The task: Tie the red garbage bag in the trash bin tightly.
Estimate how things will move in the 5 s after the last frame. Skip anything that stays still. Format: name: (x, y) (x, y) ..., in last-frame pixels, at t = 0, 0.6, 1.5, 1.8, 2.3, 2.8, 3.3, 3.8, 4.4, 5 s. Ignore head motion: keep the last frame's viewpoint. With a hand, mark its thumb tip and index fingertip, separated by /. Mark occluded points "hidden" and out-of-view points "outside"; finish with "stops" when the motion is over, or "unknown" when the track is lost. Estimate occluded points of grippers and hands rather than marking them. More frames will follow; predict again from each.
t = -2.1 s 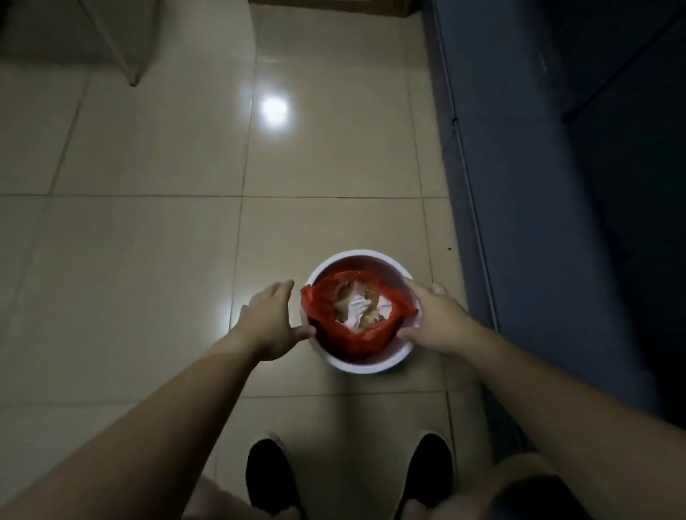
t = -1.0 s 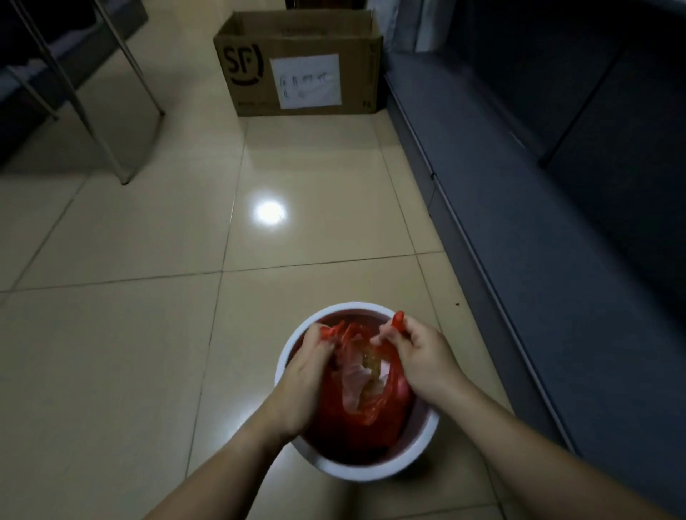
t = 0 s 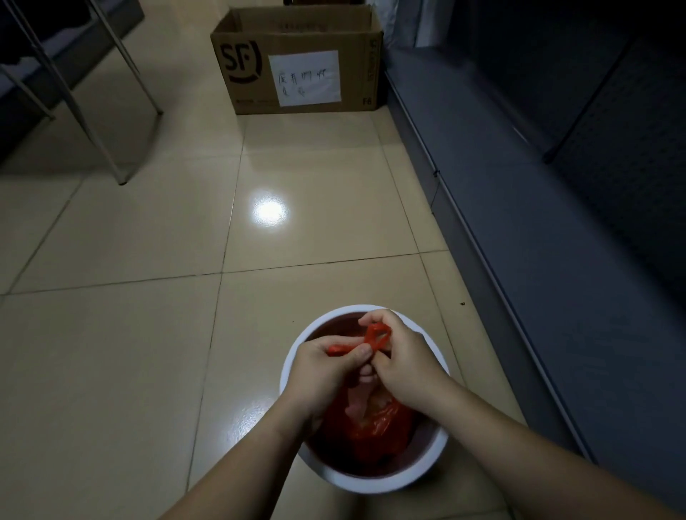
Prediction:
filled red garbage bag: (367, 405) (359, 403) (361, 412) (360, 411) (357, 408) (355, 396) (358, 399) (356, 409) (346, 401) (338, 380)
left hand: (371, 349)/(378, 347) (358, 349)/(358, 358) (356, 345)/(353, 355) (358, 344)/(369, 353) (353, 339)/(358, 342) (307, 351)/(304, 366) (305, 362)/(299, 374) (361, 354)/(367, 345) (322, 396)/(327, 322) (301, 427)/(296, 324)
right hand: (377, 347)/(362, 325) (371, 363)/(364, 340) (376, 345)/(383, 326) (360, 371)/(363, 353) (378, 340)/(375, 342) (420, 342)/(423, 352) (445, 360)/(451, 367) (358, 339)/(358, 341) (343, 351)/(358, 370) (346, 323)/(358, 343)

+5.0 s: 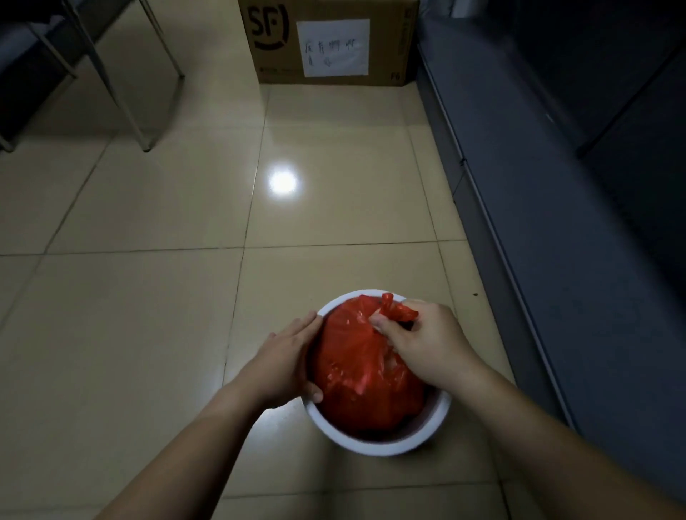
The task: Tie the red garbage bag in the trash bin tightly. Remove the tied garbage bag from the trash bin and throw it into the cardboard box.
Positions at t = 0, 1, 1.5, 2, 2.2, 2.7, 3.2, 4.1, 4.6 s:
filled red garbage bag: (367, 367) hidden hidden outside outside outside outside outside hidden

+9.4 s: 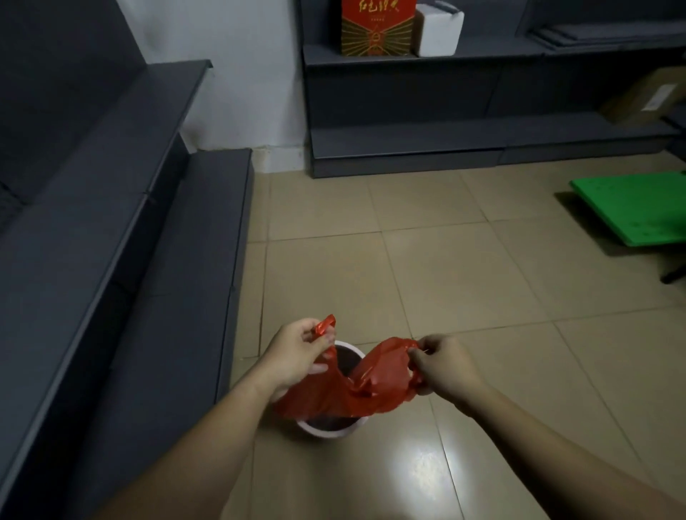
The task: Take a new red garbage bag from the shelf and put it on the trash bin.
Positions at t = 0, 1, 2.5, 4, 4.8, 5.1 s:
empty red garbage bag: (352, 388) (317, 397) (332, 415) (334, 407) (331, 435) (332, 436)
left hand: (333, 336)/(336, 333) (292, 426)/(284, 370) (322, 428)/(313, 373) (334, 430)/(337, 414) (296, 454)/(301, 450) (298, 451)/(302, 444)
right hand: (414, 348)/(412, 360) (349, 346)/(349, 359) (347, 368)/(349, 376) (358, 413)/(356, 396) (377, 436)/(375, 434) (372, 440)/(376, 438)

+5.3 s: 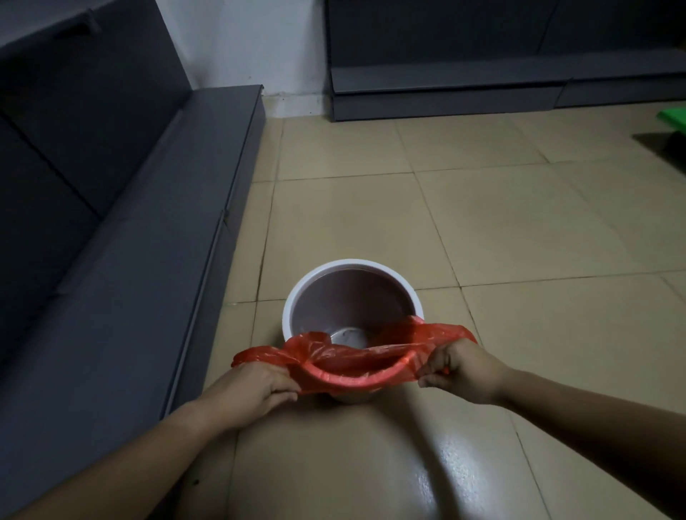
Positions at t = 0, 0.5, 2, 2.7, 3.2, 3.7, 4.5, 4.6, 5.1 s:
empty red garbage bag: (356, 361) (355, 357) (357, 338) stops
left hand: (299, 395)/(306, 390) (292, 393)/(304, 375) (312, 284)/(313, 280) (308, 266)/(307, 273) (312, 276)/(308, 281) (297, 286)/(296, 287) (283, 271)/(281, 273) (298, 263)/(295, 268) (316, 274)/(311, 282)
right hand: (421, 383)/(426, 385) (422, 377)/(418, 375) (398, 278)/(400, 275) (391, 265)/(396, 272) (385, 267)/(389, 279) (398, 283)/(403, 286) (406, 266)/(404, 271) (392, 260)/(395, 267) (380, 263)/(387, 275)

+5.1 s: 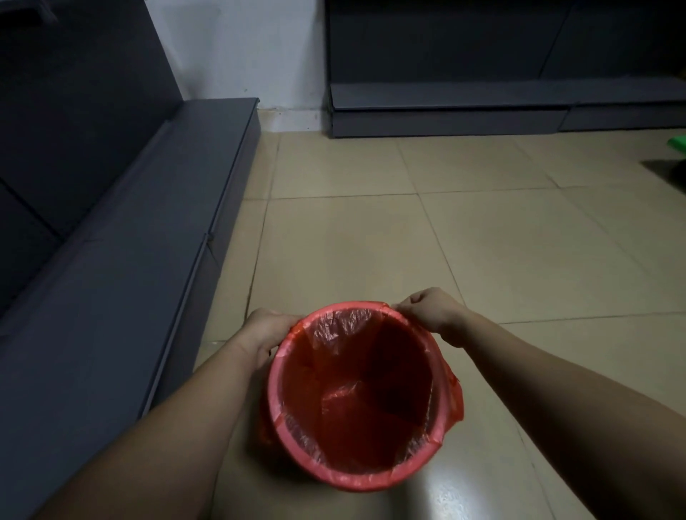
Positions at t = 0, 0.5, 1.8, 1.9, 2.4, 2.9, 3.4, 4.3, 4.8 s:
left hand: (313, 321)/(306, 330) (281, 380)/(279, 398) (289, 456)/(285, 473) (289, 457)/(289, 474) (321, 485)/(318, 487) (260, 476)/(265, 465) (298, 315)/(299, 323) (283, 343)/(287, 355) (277, 365)/(282, 379)
right hand: (391, 308)/(399, 322) (428, 347)/(438, 366) (450, 428)/(456, 461) (451, 431)/(452, 464) (395, 492)/(404, 507) (449, 499)/(451, 507) (390, 299)/(398, 309) (416, 322)/(423, 336) (431, 348)/(431, 362)

